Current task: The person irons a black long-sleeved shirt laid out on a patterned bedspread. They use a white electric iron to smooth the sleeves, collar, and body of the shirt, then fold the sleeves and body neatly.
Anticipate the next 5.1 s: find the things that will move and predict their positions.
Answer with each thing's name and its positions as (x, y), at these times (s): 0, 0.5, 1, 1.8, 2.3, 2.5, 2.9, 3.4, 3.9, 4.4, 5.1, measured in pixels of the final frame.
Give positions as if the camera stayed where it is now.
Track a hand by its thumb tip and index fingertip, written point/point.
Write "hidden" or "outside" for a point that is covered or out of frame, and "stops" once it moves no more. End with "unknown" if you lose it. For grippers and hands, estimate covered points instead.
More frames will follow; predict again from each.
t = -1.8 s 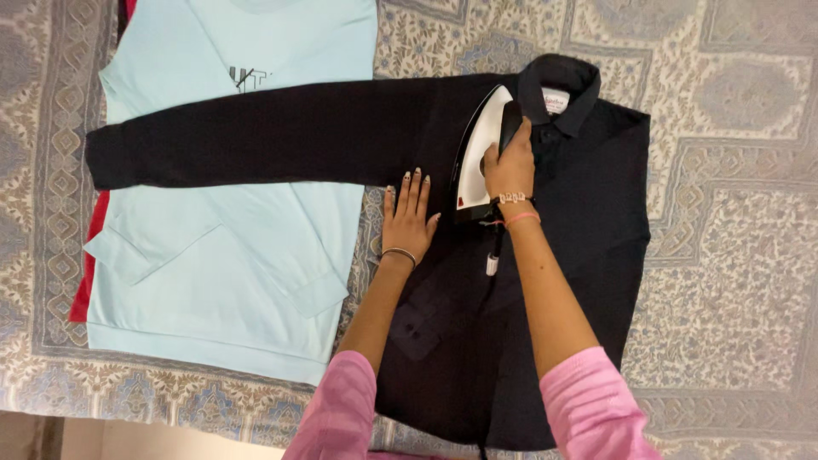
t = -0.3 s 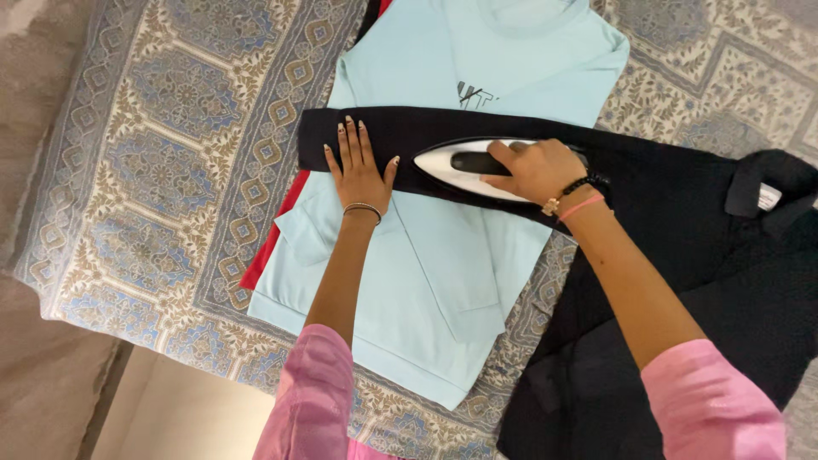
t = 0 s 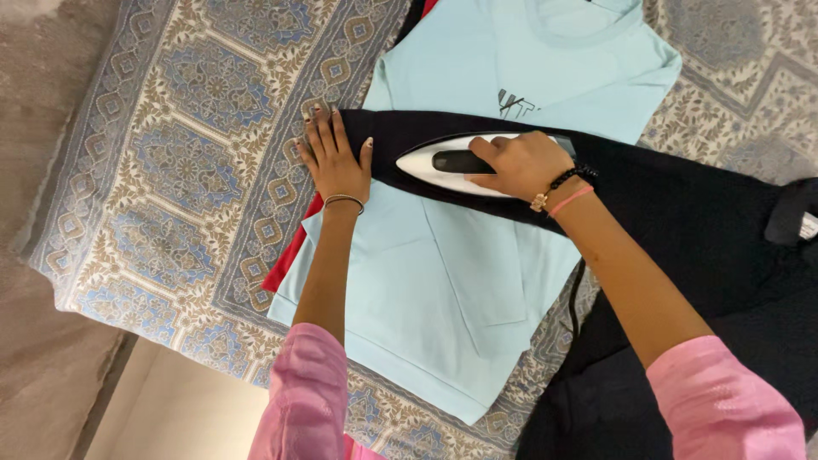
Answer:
white electric iron: (478, 166) (419, 128) (413, 136) (559, 193) (629, 209) (680, 197) (770, 284) (772, 293) outside outside outside
left hand: (368, 141)/(332, 113) (331, 143)/(315, 133) (337, 156)/(310, 128) (422, 171)/(397, 134) (490, 191)/(476, 146) (493, 192)/(487, 148) (643, 291)/(652, 253) (643, 349)/(645, 277) (667, 430)/(717, 365) (666, 444)/(708, 372) (642, 455)/(666, 388)
right hand: (473, 177)/(484, 147) (418, 135)/(434, 107) (411, 149)/(418, 119) (549, 202)/(563, 173) (608, 213)/(626, 189) (654, 196)/(686, 187) (742, 280)/(776, 270) (737, 278)/(773, 269) (810, 376)/outside outside outside

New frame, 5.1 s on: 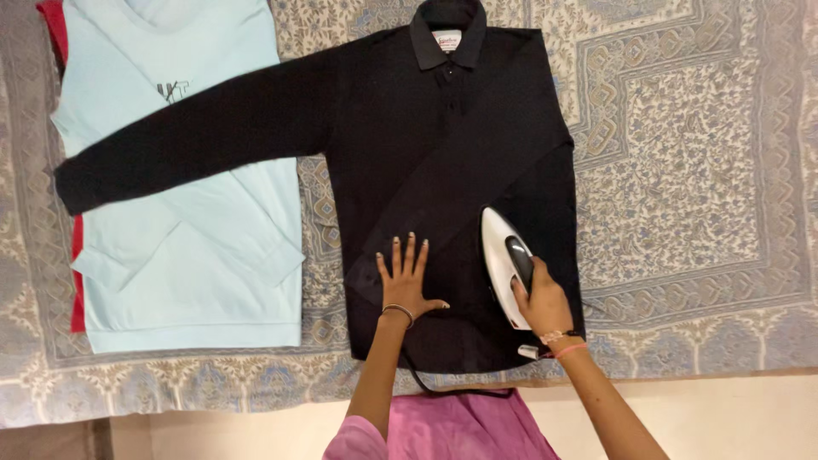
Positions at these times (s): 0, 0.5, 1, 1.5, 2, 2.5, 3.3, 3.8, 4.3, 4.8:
white electric iron: (509, 266) (522, 306) (459, 269) (494, 319) (649, 220) (718, 98) (694, 92) (724, 48) stops
left hand: (448, 308)/(425, 240) (421, 319)/(373, 273) (405, 339)/(373, 290) (468, 341)/(457, 325) (651, 231)/(647, 247) (751, 151)/(743, 127) (724, 136)/(703, 120) (684, 154)/(683, 112) (571, 213)/(575, 169) (375, 226)/(353, 183)
right hand: (515, 277)/(535, 253) (534, 319)/(547, 295) (462, 292)/(467, 272) (515, 335)/(518, 314) (660, 292)/(683, 269) (740, 145)/(758, 127) (708, 135)/(723, 114) (698, 161)/(720, 136) (567, 208)/(591, 168) (371, 222)/(380, 178)

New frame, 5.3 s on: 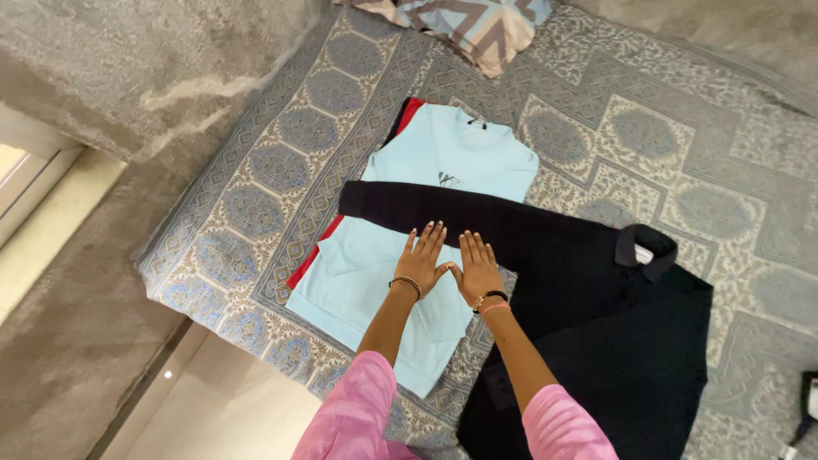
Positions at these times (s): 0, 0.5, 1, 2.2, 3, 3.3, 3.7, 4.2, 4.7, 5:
black long-sleeved shirt: (594, 351) (594, 351) (562, 278) (586, 373) (587, 337) (577, 321) (575, 322) (608, 310) stops
left hand: (453, 264)/(444, 228) (369, 192)/(344, 172) (347, 178)/(339, 178) (560, 354)/(547, 338) (604, 418)/(600, 415) (591, 416)/(586, 417) (590, 414)/(581, 416) (566, 273)/(565, 251) (551, 260)/(549, 240) (549, 257)/(545, 238)
right hand: (450, 263)/(464, 235) (403, 215)/(411, 192) (394, 209)/(407, 192) (612, 380)/(617, 373) (644, 450)/(649, 448) (624, 446)/(626, 441) (642, 453)/(655, 449) (585, 338)/(594, 313) (561, 248)/(564, 226) (571, 208)/(581, 190)

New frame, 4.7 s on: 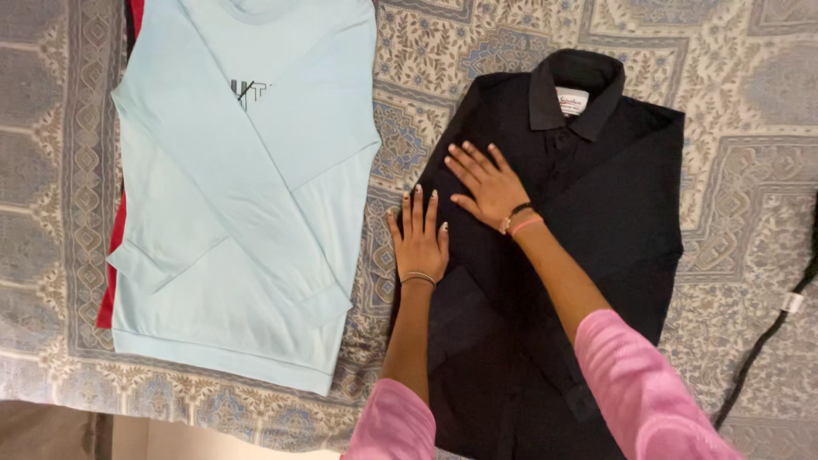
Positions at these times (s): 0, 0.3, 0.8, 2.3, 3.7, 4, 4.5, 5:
white electric iron: outside outside outside (771, 185) (605, 195) (611, 179) (588, 181) (478, 195)
left hand: (444, 225)/(434, 193) (442, 218)/(429, 188) (437, 220)/(432, 190) outside (576, 285)/(546, 214) (568, 289)/(541, 215) (557, 280)/(535, 214) (447, 195)/(437, 157)
right hand: (453, 199)/(449, 160) (453, 122)/(461, 80) (474, 257)/(490, 220) (812, 281)/outside (673, 225)/(704, 224) (673, 198)/(700, 199) (643, 191)/(674, 197) (486, 200)/(511, 202)

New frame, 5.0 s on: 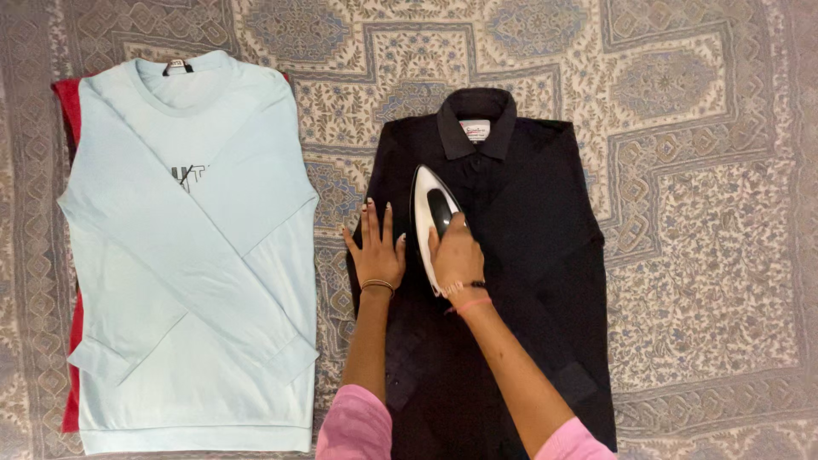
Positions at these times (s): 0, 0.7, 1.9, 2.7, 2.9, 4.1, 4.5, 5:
white electric iron: (437, 229) (412, 197) (441, 257) (532, 331) (534, 324) outside (439, 365) (426, 386)
left hand: (404, 232)/(388, 203) (395, 237)/(368, 213) (420, 272)/(404, 241) (534, 393)/(519, 381) (528, 432)/(518, 419) outside/(488, 425) (437, 455)/(407, 397) (397, 410)/(384, 375)
right hand: (433, 227)/(454, 225) (414, 189)/(438, 182) (444, 257)/(461, 239) (536, 332)/(552, 315) (537, 324)/(555, 307) outside/(577, 450) (433, 369)/(453, 350) (429, 394)/(448, 380)

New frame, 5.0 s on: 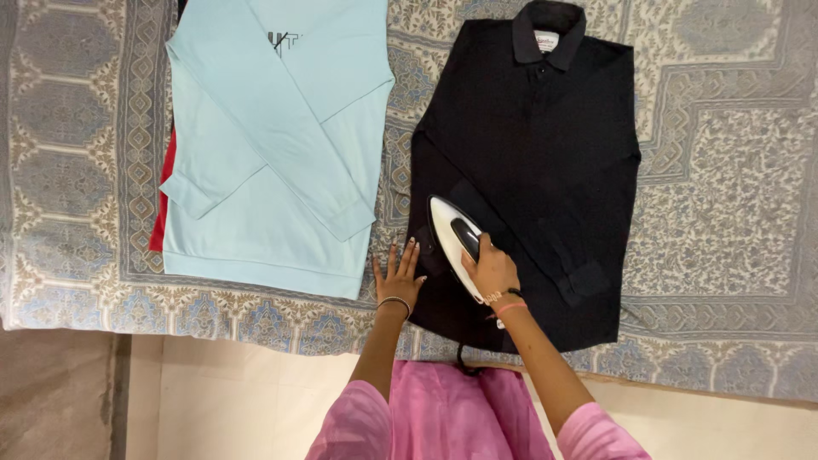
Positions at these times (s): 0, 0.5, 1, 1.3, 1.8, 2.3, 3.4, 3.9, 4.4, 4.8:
white electric iron: (460, 245) (470, 278) (467, 303) (569, 265) (629, 214) (649, 228) (618, 99) (611, 109) (586, 105) (588, 119)
left hand: (424, 275)/(417, 243) (411, 291)/(412, 263) (408, 304)/(416, 291) (487, 266)/(497, 251) (560, 230)/(559, 194) (560, 215)/(558, 190) (561, 168)/(564, 140) (557, 139)/(550, 107) (552, 137)/(547, 105) (492, 72)/(480, 46)
right hand: (463, 251)/(480, 243) (467, 292)/(482, 277) (470, 314)/(477, 297) (572, 267)/(596, 267) (639, 208)/(666, 214) (653, 223)/(676, 229) (627, 95)/(654, 76) (621, 104)/(645, 88) (593, 100)/(618, 88) (597, 116)/(625, 103)

